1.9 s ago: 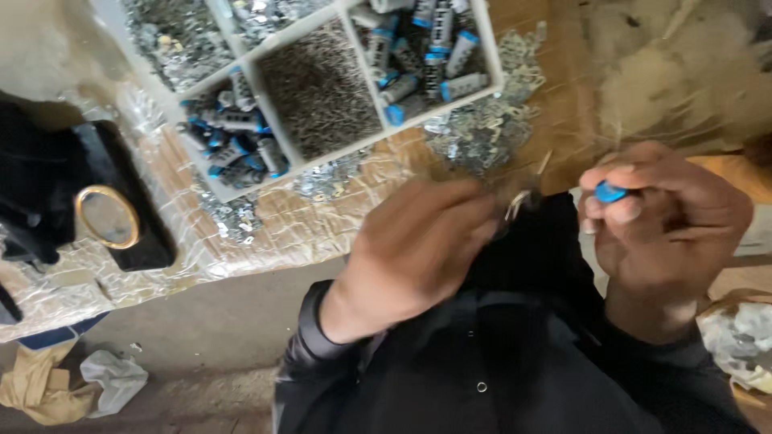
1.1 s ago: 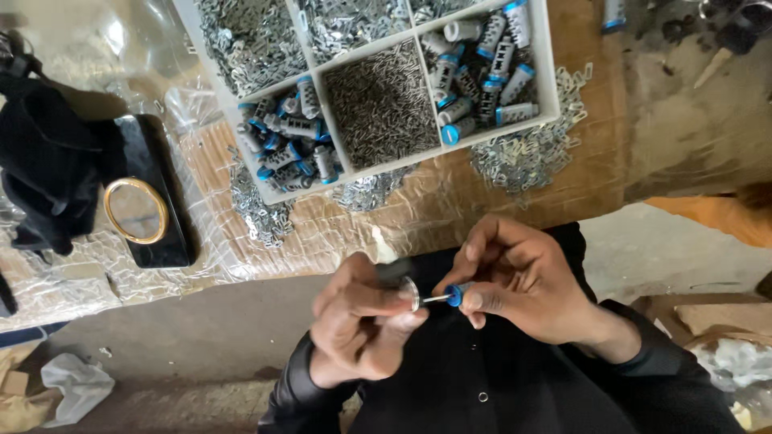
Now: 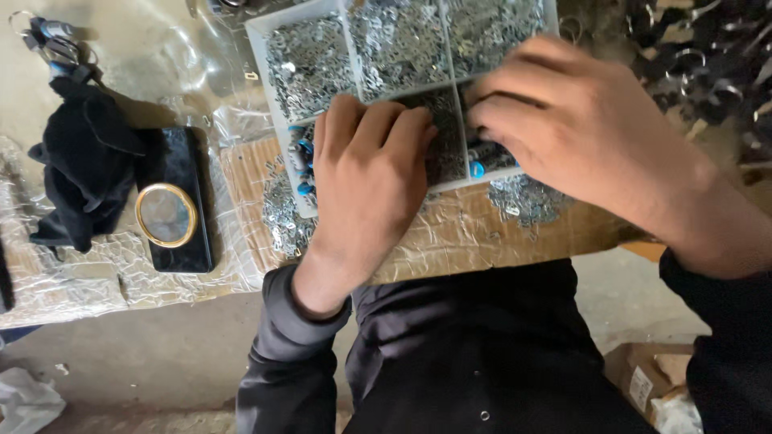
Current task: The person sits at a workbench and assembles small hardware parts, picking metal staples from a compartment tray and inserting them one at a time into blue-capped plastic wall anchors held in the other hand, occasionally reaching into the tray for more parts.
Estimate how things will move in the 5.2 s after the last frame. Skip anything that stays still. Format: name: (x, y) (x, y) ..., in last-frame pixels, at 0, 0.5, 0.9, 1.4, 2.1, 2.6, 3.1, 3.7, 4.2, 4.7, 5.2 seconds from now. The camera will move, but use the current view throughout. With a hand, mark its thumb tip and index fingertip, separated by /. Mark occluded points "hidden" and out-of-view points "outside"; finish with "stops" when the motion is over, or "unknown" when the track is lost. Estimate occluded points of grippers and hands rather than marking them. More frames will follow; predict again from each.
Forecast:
blue-capped grey lock cylinder: hidden (463, 73) (461, 99) (450, 112) (446, 114) (447, 115) (451, 120) (455, 96) (459, 123) (460, 91) (450, 116)
left hand: (425, 134)/(419, 122) (433, 124)/(428, 113) (428, 113)/(425, 97) (429, 117)/(419, 109) (430, 124)/(413, 118) (423, 124)/(401, 114) (428, 129)/(394, 124) (423, 112)/(406, 99) (436, 123)/(391, 112) (426, 101)/(410, 84) (426, 132)/(389, 117)
right hand: (494, 134)/(488, 117) (469, 85)/(458, 47) (456, 121)/(465, 68) (456, 116)/(458, 80) (447, 124)/(451, 96) (457, 120)/(453, 88) (447, 140)/(449, 95) (465, 113)/(472, 65) (455, 133)/(471, 103) (464, 111)/(475, 60) (460, 126)/(463, 92)

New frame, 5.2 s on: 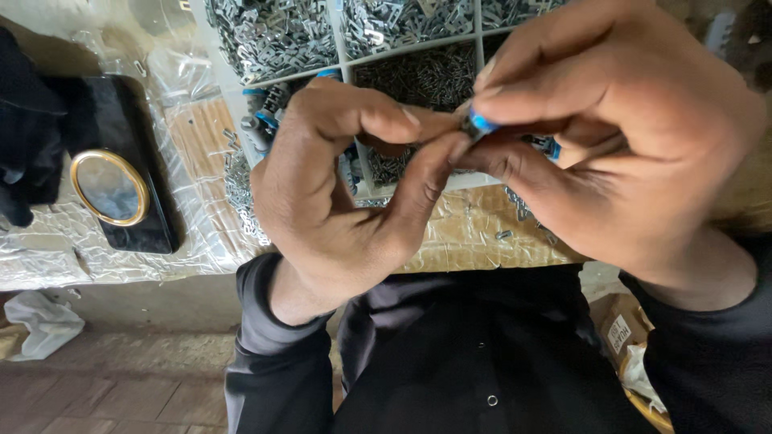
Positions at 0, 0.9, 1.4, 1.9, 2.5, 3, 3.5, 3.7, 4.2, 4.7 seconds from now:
blue-capped grey lock cylinder: (476, 127) (632, 355) (655, 334) (679, 216) (546, 330) (452, 295) (425, 310) (426, 306) (453, 345) (448, 335)
right hand: (488, 138)/(501, 97) (618, 357)/(651, 337) (642, 351)/(686, 337) (652, 241)/(720, 215) (554, 346)/(566, 320) (464, 311)/(462, 282) (437, 328)/(427, 287) (429, 326)/(426, 283) (452, 359)/(440, 322) (447, 350)/(439, 309)

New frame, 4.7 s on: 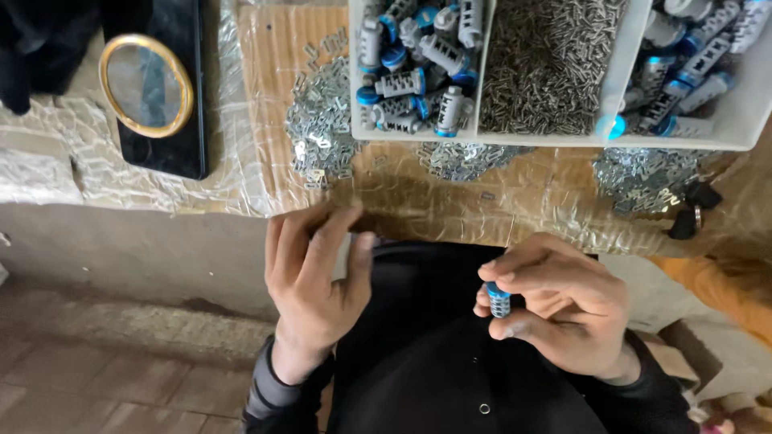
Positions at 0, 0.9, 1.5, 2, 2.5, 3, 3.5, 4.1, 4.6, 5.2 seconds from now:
blue-capped grey lock cylinder: (499, 300) (576, 298) (582, 295) (588, 310) (551, 282) (549, 283) (521, 295) (531, 292) (510, 273) (498, 314)
left hand: (379, 218)/(346, 171) (566, 292)/(583, 292) (553, 250)/(569, 207) (519, 251)/(541, 246) (512, 262)/(521, 263) (520, 295)/(543, 290) (417, 235)/(427, 227) (410, 219)/(366, 161) (422, 274)/(425, 273) (482, 315)/(489, 280)
right hand: (493, 317)/(497, 270) (571, 318)/(589, 278) (576, 311)/(592, 278) (587, 327)/(598, 292) (549, 303)/(564, 264) (554, 305)/(557, 269) (514, 314)/(522, 271) (525, 320)/(540, 280) (507, 297)/(522, 253) (502, 341)/(506, 296)

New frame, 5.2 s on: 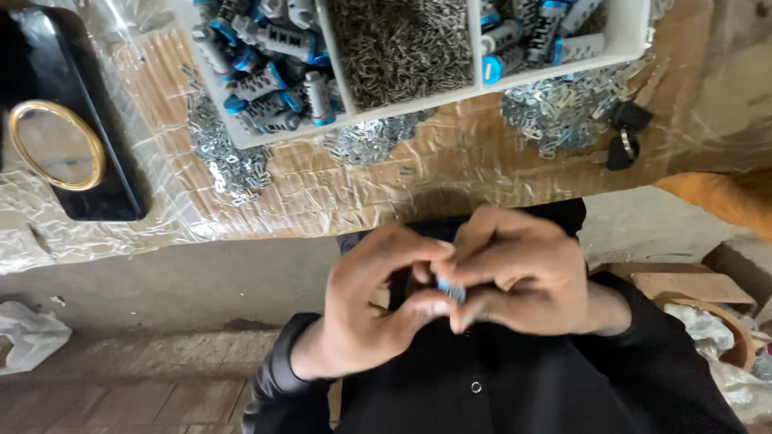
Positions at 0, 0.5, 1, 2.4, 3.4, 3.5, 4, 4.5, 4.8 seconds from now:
blue-capped grey lock cylinder: (450, 288) (473, 246) (417, 301) (474, 269) (591, 254) (667, 236) (430, 230) (436, 218) (514, 282)
black-headed keys on a ring: (626, 129) (626, 129) (626, 129) (626, 129) (626, 129) (626, 129) (387, 201) (399, 220) (519, 270)
left hand: (441, 291)/(436, 256) (425, 270)/(436, 270) (423, 304)/(405, 278) (416, 270)/(409, 263) (561, 248)/(587, 216) (601, 193)/(638, 163) (417, 205)/(412, 203) (433, 205)/(425, 203) (521, 303)/(544, 296)
right hand: (461, 314)/(452, 269) (484, 262)/(479, 222) (432, 315)/(410, 280) (479, 292)/(477, 244) (606, 278)/(603, 240) (669, 256)/(672, 225) (444, 246)/(442, 229) (448, 229)/(432, 208) (523, 282)/(510, 253)

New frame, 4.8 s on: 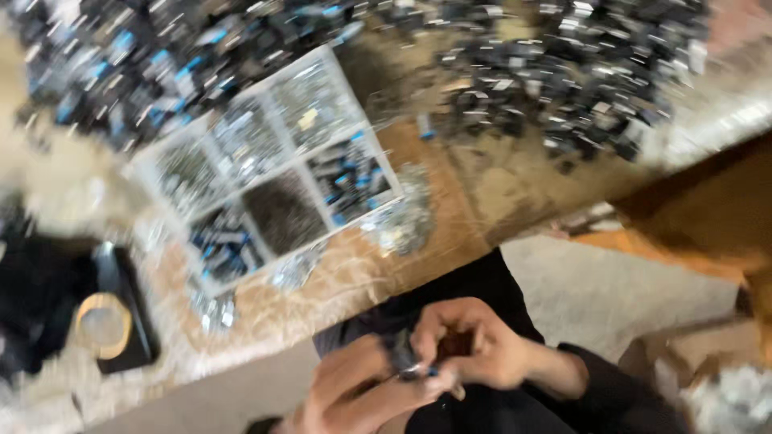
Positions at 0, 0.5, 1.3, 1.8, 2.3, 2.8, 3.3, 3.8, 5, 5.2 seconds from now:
blue-capped grey lock cylinder: hidden hidden (309, 171) (319, 188) (309, 211) (302, 211) (307, 198) (319, 203) (310, 199) (313, 204)
left hand: (421, 385)/(419, 373) (204, 240)/(195, 223) (303, 212)/(289, 205) (296, 209)/(278, 199) (290, 229)/(266, 219) (289, 217)/(260, 214) (287, 206)/(273, 197) (298, 221)/(284, 211) (285, 221)/(252, 210) (287, 229)/(255, 225)
right hand: (437, 369)/(425, 347) (374, 231)/(366, 208) (309, 162)/(299, 149) (327, 185)/(313, 165) (318, 224)/(311, 189) (308, 216)/(298, 190) (319, 204)/(303, 169) (336, 210)/(320, 177) (324, 209)/(308, 172) (325, 213)/(310, 183)

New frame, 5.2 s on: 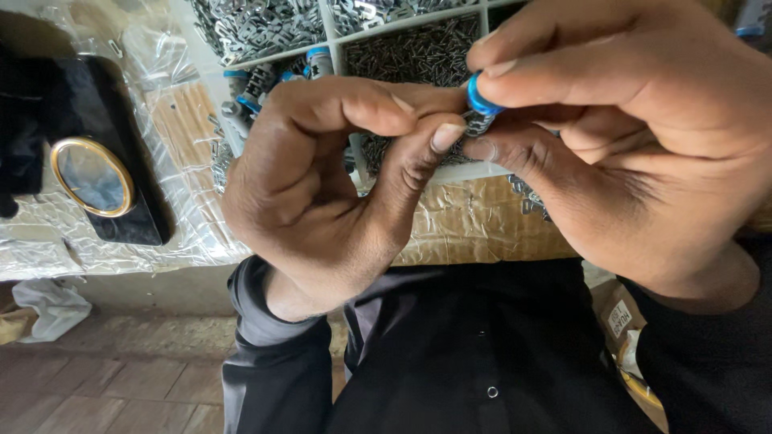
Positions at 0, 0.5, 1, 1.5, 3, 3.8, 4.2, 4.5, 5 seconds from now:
blue-capped grey lock cylinder: (481, 107) (504, 70) (489, 97) (504, 71) (483, 111) (506, 75) (492, 104) (452, 152) (687, 282)
left hand: (427, 140)/(381, 120) (450, 91)/(422, 77) (460, 136)/(442, 109) (460, 96)/(432, 86) (470, 132)/(444, 120) (445, 112)/(438, 100) (438, 141)/(416, 125) (443, 151)/(420, 146) (749, 139)/(759, 119)
right hand: (490, 126)/(503, 70) (499, 125)/(522, 29) (495, 130)/(521, 55) (500, 120)/(525, 41) (498, 138)/(511, 89) (504, 122)/(534, 39) (498, 140)/(531, 67) (471, 152)/(485, 121) (655, 304)/(709, 271)

